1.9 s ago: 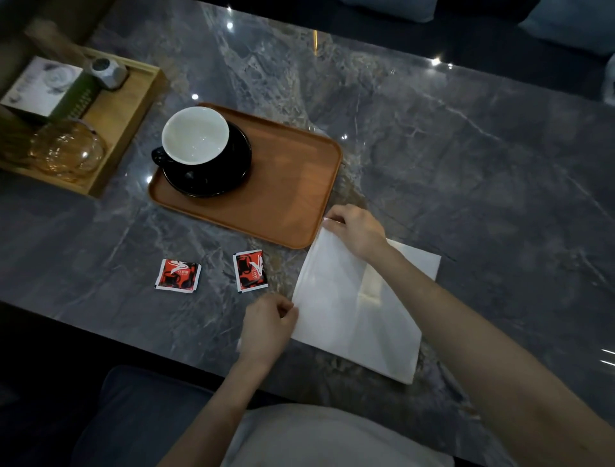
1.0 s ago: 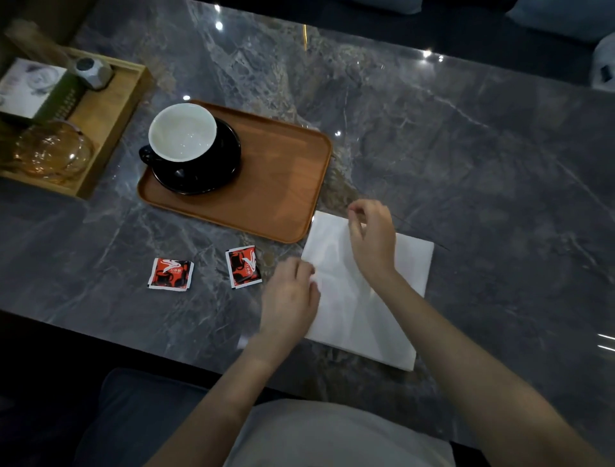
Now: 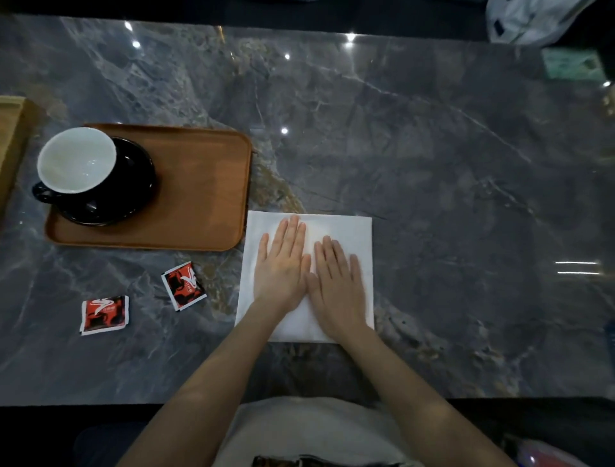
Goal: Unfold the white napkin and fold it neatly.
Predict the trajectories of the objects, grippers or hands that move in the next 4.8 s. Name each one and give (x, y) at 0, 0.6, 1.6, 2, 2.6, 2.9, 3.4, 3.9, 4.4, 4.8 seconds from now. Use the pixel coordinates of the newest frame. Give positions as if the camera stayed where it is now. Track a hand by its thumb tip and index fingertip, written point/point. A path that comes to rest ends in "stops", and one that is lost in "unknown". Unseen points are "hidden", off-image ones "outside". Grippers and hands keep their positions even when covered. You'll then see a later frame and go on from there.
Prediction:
white napkin: (307, 274) (305, 276) (306, 277) (309, 276) (308, 277) (307, 279) (309, 285) (308, 316) stops
left hand: (303, 254)/(298, 228) (335, 287)/(333, 253) (330, 256)/(323, 222) (293, 241)/(276, 217) (267, 232)/(280, 205) (269, 231)/(283, 214) (261, 236)/(274, 232) (254, 306)/(263, 297) (253, 335)/(264, 317) (255, 343)/(261, 321)
right hand: (310, 273)/(319, 243) (338, 281)/(352, 247) (338, 281)/(354, 246) (340, 276)/(351, 251) (352, 232)/(344, 212) (354, 229)/(347, 221) (365, 239)/(356, 233) (370, 317)/(360, 305) (369, 342)/(359, 327) (365, 347)/(360, 329)

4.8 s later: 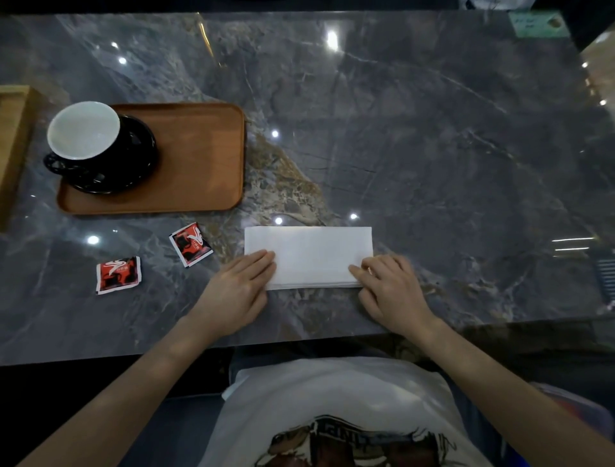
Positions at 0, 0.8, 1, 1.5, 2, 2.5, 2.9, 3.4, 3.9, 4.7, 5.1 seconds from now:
white napkin: (308, 257) (310, 256) (310, 256) (311, 257) (312, 249) (309, 248) (296, 236) (288, 230) (286, 232) (285, 237) (291, 237)
left hand: (262, 288)/(266, 272) (279, 257)/(263, 229) (288, 253)/(268, 226) (298, 269)/(283, 242) (321, 251)/(309, 219) (321, 293)/(308, 252) (300, 267)/(306, 246) (276, 236)/(282, 236) (267, 235)/(275, 243) (266, 244)/(251, 256) (293, 243)/(286, 215)
right hand: (365, 284)/(359, 272) (339, 250)/(354, 222) (337, 254)/(353, 229) (349, 262)/(359, 233) (351, 241)/(359, 238) (348, 246)/(351, 244) (358, 219)/(340, 208) (313, 222)/(315, 228) (303, 220)/(315, 231) (304, 215)/(317, 220) (303, 226)/(308, 226)

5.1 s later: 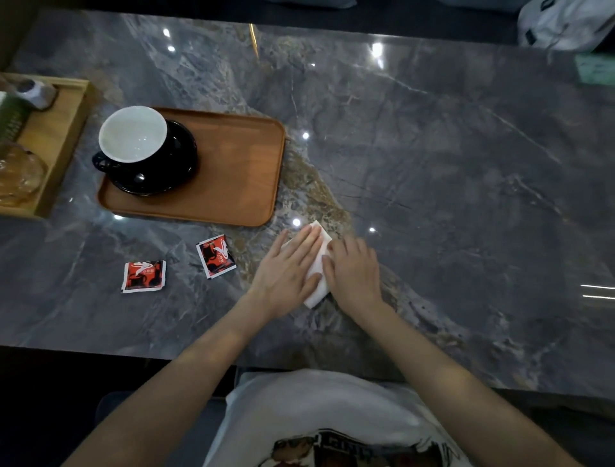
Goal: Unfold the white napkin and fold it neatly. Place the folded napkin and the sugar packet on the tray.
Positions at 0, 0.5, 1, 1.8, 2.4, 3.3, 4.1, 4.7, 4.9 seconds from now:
white napkin: (315, 264) (318, 264) (318, 263) (321, 262) (312, 265) (246, 154) (249, 150) (246, 142) (244, 142)
left hand: (317, 271)/(312, 240) (313, 268)/(313, 239) (312, 265)/(313, 238) (314, 267)/(308, 234) (318, 266)/(292, 222) (220, 122)/(231, 132) (224, 124)/(228, 133) (228, 133)/(226, 118) (193, 154)/(204, 153)
right hand: (329, 256)/(334, 255) (321, 274)/(335, 262) (304, 324)/(319, 288) (329, 266)/(343, 248) (311, 248)/(310, 248) (267, 133)/(267, 132) (271, 129)/(276, 132) (256, 151)/(271, 134) (223, 169)/(233, 157)

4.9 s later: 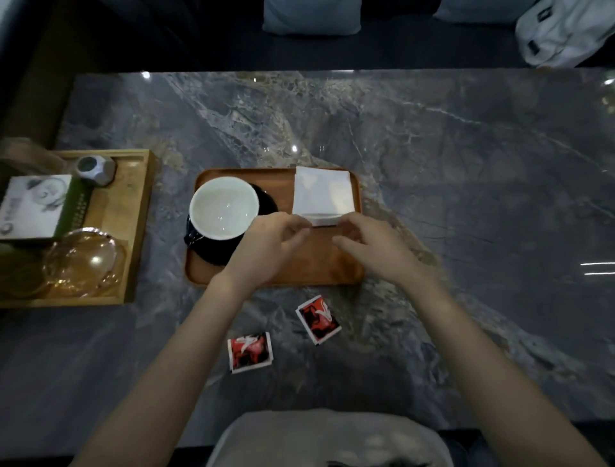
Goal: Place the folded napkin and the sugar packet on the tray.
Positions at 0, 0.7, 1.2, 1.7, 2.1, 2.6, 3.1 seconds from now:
red and black sugar packet: (250, 351) (254, 351) (272, 341) (304, 280) (328, 263) (337, 265) (335, 267)
red and black sugar packet: (318, 319) (313, 321) (314, 312) (338, 259) (341, 275) hidden hidden
left hand: (307, 227)/(310, 222) (255, 362)/(247, 335) (266, 337)/(272, 322) (302, 270)/(304, 260) (326, 254)/(330, 248) (337, 258)/(338, 245) (336, 255)/(332, 250)
right hand: (333, 236)/(333, 219) (314, 335)/(323, 297) (321, 311)/(314, 298) (341, 256)/(337, 243) (345, 258)/(332, 243) (342, 262)/(337, 244) (344, 253)/(342, 239)

